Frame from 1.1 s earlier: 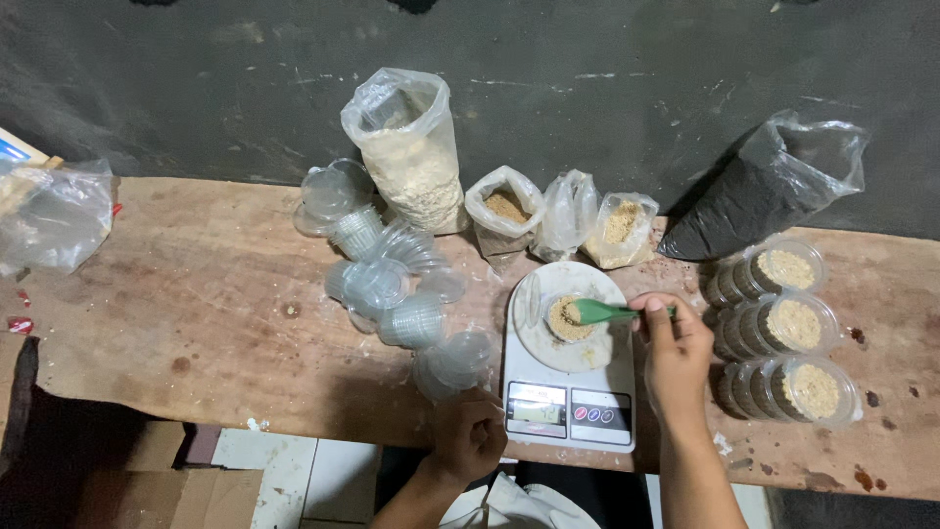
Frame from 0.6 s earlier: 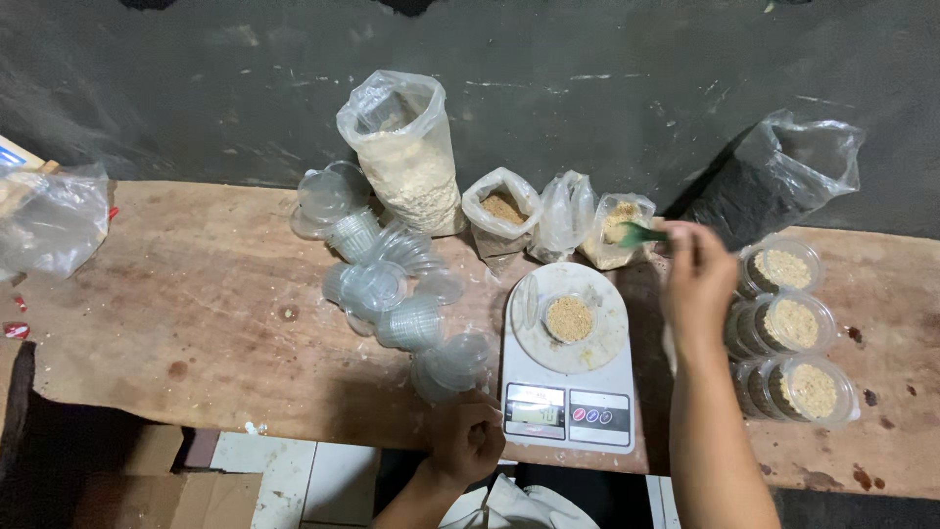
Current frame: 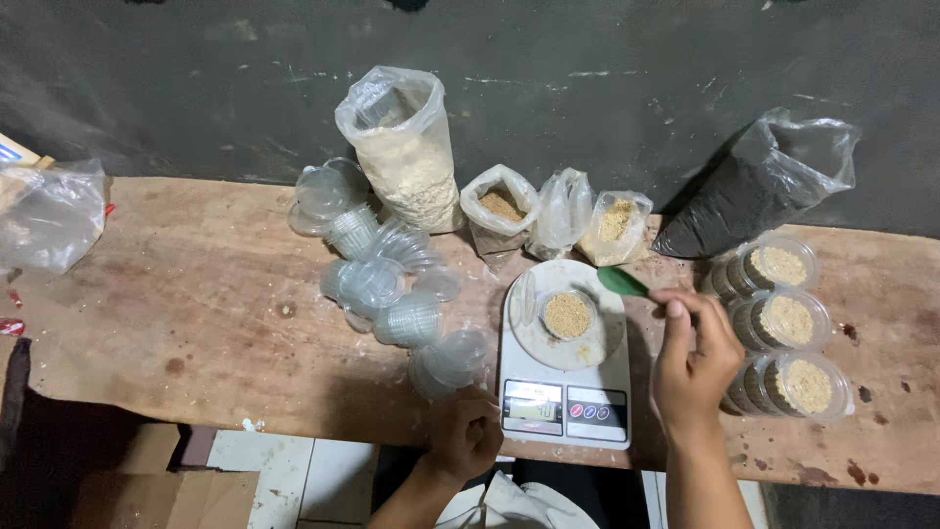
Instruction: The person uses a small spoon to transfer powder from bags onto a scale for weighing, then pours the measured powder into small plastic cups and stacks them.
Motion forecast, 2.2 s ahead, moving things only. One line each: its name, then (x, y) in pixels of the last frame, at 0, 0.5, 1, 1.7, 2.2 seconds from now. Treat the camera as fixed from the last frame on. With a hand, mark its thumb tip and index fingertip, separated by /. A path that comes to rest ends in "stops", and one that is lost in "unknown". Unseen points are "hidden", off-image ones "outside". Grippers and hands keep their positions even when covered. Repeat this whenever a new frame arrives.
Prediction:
small green plastic spoon: (637, 289) (601, 318) (599, 317) (680, 311) (658, 228)
right hand: (679, 301)/(656, 295) (641, 324)/(622, 318) (621, 333)/(609, 325) (725, 342)/(699, 331) (686, 234)/(668, 227)

